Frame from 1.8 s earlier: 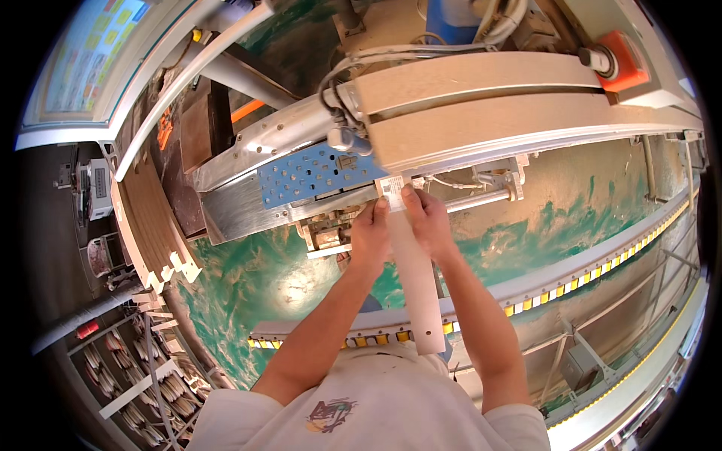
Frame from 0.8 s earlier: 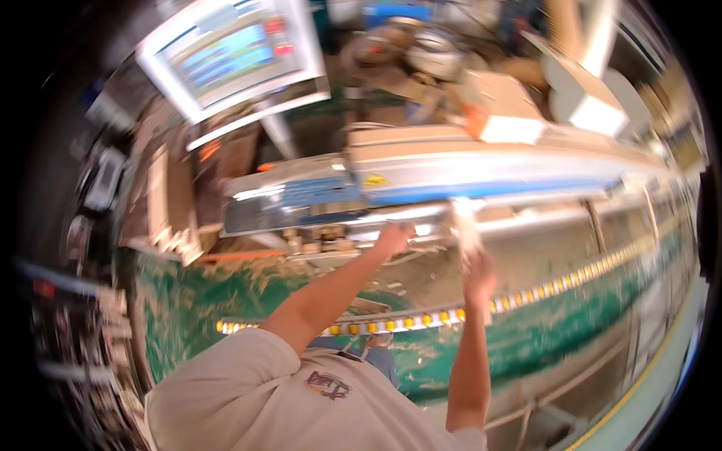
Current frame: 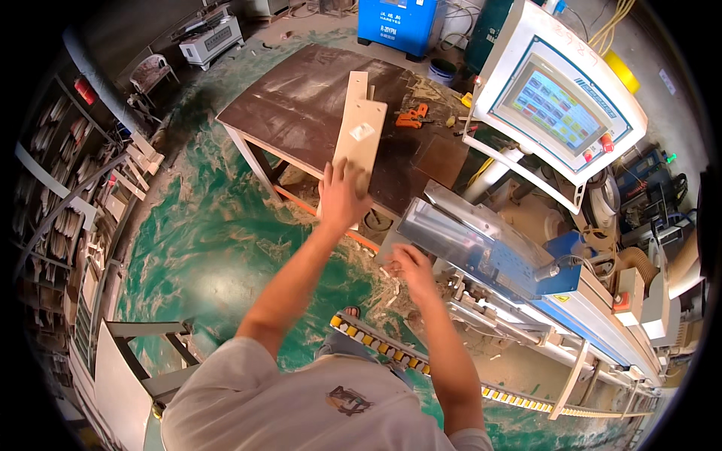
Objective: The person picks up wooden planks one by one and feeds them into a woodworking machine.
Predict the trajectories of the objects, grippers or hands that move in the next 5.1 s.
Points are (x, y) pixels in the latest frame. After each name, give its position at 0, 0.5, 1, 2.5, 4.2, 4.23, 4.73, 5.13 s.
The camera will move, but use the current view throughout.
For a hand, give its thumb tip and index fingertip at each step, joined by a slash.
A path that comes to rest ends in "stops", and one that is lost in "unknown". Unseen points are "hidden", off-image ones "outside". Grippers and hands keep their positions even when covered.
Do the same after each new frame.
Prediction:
wide wooden plank: (357, 152) (386, 149) (311, 138) hidden hidden hidden (315, 148) (315, 148)
long narrow wooden plank: (357, 90) (357, 90) (351, 133) (475, 317) (577, 369) (575, 375) stops
drilled wooden plank: hidden hidden hidden (383, 152) (383, 152) (383, 152) (361, 146) (377, 167)
left hand: (363, 196)/(360, 169) (391, 213)/(391, 190) (314, 169)/(316, 153) (467, 277)/(462, 283) (538, 310)/(531, 315) (537, 314)/(529, 318) (366, 175)/(356, 154) (370, 242)/(373, 213)
right hand: (399, 249)/(392, 246) (409, 201)/(395, 197) (351, 184)/(366, 183) (480, 285)/(468, 286) (563, 338)/(560, 334) (561, 349)/(560, 344) (480, 344)/(470, 348) (407, 240)/(399, 244)

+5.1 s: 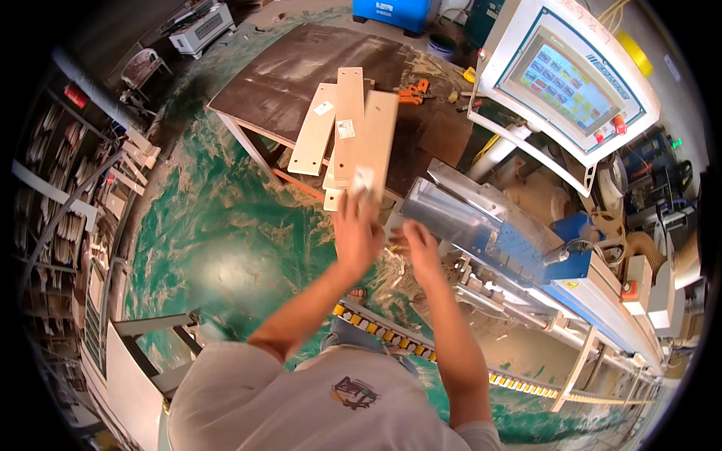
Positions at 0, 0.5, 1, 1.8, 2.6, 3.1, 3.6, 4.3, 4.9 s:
drilled wooden plank: (373, 149) (449, 292) (457, 289) (483, 314) (518, 322) (606, 368) stops
drilled wooden plank: (349, 122) (349, 122) (349, 122) (349, 122) (349, 122) (346, 122) (396, 188) (474, 277) (525, 304)
left hand: (372, 227)/(373, 196) (452, 259)/(449, 266) (465, 251)/(458, 263) (505, 275)/(497, 287) (542, 295)/(532, 300) (367, 151)/(356, 131) (386, 265)/(392, 242) (467, 253)/(458, 263) (492, 268)/(487, 279)
right hand: (410, 223)/(402, 227) (469, 281)/(459, 288) (486, 268)/(469, 271) (524, 287)/(509, 296) (565, 338)/(564, 335) (480, 326)/(484, 313) (420, 219)/(408, 223) (481, 268)/(469, 276) (508, 280)/(494, 290)

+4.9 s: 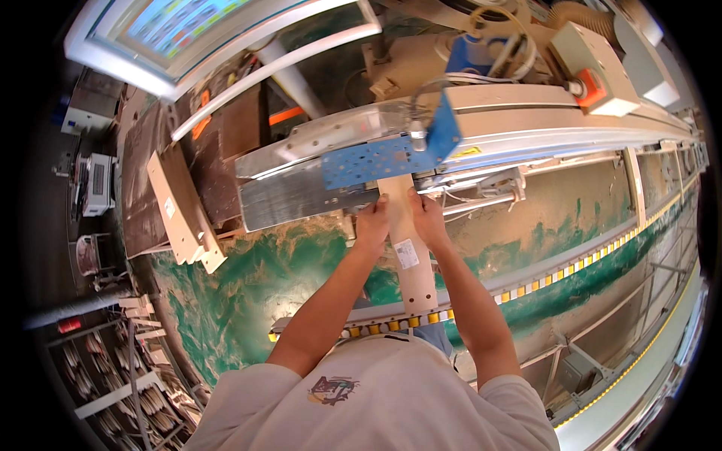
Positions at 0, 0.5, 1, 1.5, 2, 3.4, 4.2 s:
drilled wooden plank: (405, 237) (492, 231) (547, 255) stops
drilled wooden plank: (173, 210) (173, 210) (173, 210) (165, 212) (220, 243) (421, 235) (519, 225)
left hand: (383, 193)/(394, 203) (434, 183)/(435, 189) (476, 183)/(471, 189) (195, 214)/(181, 206) (279, 294)/(258, 276) (391, 193)/(396, 204) (476, 161)/(474, 170)
right hand: (412, 190)/(412, 208) (465, 178)/(458, 189) (538, 195)/(539, 187) (408, 257)/(410, 246) (255, 213)/(264, 217) (420, 189)/(421, 208) (506, 163)/(503, 168)

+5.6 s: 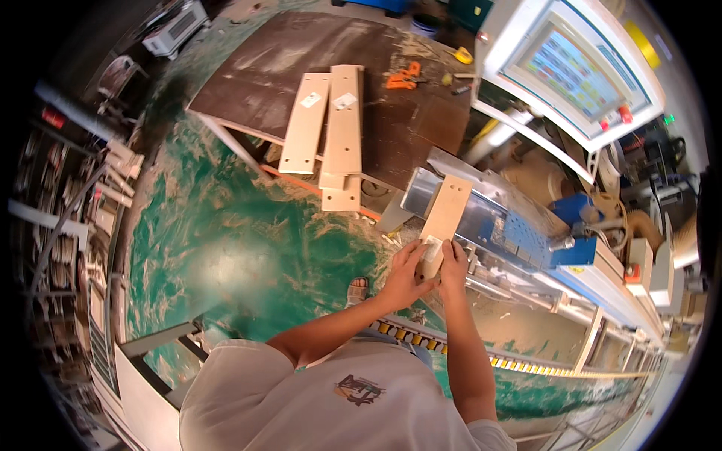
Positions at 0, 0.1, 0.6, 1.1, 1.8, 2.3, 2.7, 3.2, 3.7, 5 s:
short wooden plank: (442, 223) (450, 239) (488, 253) (526, 275) (568, 308) (587, 324) (589, 322) (603, 336) stops
drilled wooden plank: (344, 117) (344, 117) (344, 117) (344, 117) (344, 117) (344, 117) (344, 117) (344, 117) (356, 132) (479, 272)
left hand: (428, 275)/(425, 244) (435, 266)/(428, 243) (465, 239)/(461, 247) (489, 253)/(480, 262) (531, 274)/(523, 280) (489, 281)/(480, 284) (393, 269)/(391, 270) (352, 188)/(338, 177) (362, 175)/(354, 149) (476, 246)/(467, 251)
right hand: (448, 240)/(442, 240) (456, 251)/(447, 250) (486, 249)/(473, 252) (509, 259)/(495, 270) (545, 279)/(532, 285) (556, 328)/(550, 325) (565, 323)/(558, 323) (547, 331)/(542, 330) (440, 273)/(440, 264) (494, 254)/(481, 260)

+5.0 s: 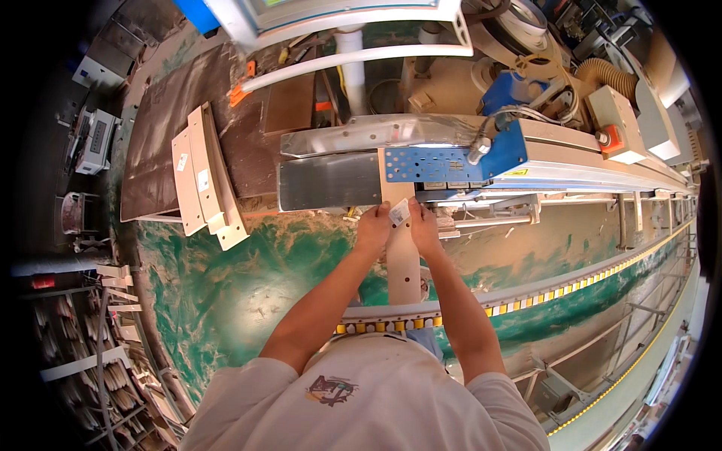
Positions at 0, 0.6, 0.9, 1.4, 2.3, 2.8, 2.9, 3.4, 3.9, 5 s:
drilled wooden plank: (402, 229) (480, 238) (501, 237) (552, 238) hidden hidden hidden hidden hidden hidden
narrow wooden plank: (204, 167) (204, 167) (204, 167) (204, 167) (273, 224) (392, 241) (403, 237) (399, 233) (397, 236) (446, 239)
left hand: (386, 202)/(387, 209) (457, 200)/(454, 209) (484, 195)/(479, 199) (432, 208)/(427, 202) (308, 294)/(286, 273) (381, 213)/(383, 217) (389, 205)/(392, 209) (385, 198)/(389, 205) (382, 197)/(386, 208) (446, 198)/(444, 208)
right hand: (411, 200)/(408, 211) (486, 195)/(476, 209) (509, 193)/(499, 205) (529, 271)/(520, 273) (291, 214)/(299, 213) (399, 214)/(400, 222) (409, 208)/(409, 214) (403, 195)/(399, 208) (399, 195)/(394, 206) (466, 194)/(457, 213)

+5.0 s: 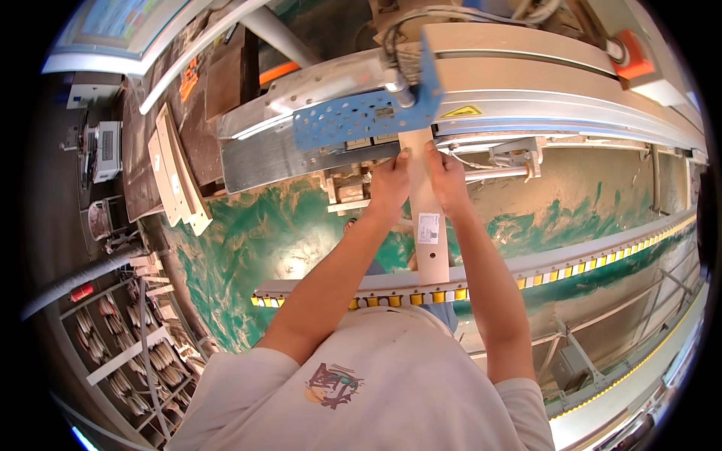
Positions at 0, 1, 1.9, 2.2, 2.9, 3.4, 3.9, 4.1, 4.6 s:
narrow wooden plank: (425, 197) (552, 180) (675, 188) (675, 188) (675, 188) (675, 188) (675, 188) (675, 188) hidden
narrow wooden plank: (174, 175) (174, 175) (241, 208) (303, 219) (336, 201) (432, 204) (502, 207) (517, 190) (559, 221)
left hand: (405, 152)/(410, 163) (449, 168)/(449, 182) (252, 254)/(235, 239) (292, 191)/(307, 190) (334, 165)/(345, 180) (411, 154)/(417, 165) (483, 141)/(479, 155) (484, 124)/(481, 134) (192, 210)/(186, 213)
right hand: (429, 146)/(425, 168) (563, 240)/(554, 233) (260, 182)/(273, 183) (322, 183)/(333, 190) (355, 162)/(362, 179) (435, 149)/(433, 166) (504, 142)/(495, 152) (533, 140)/(535, 137) (456, 252)/(455, 245)

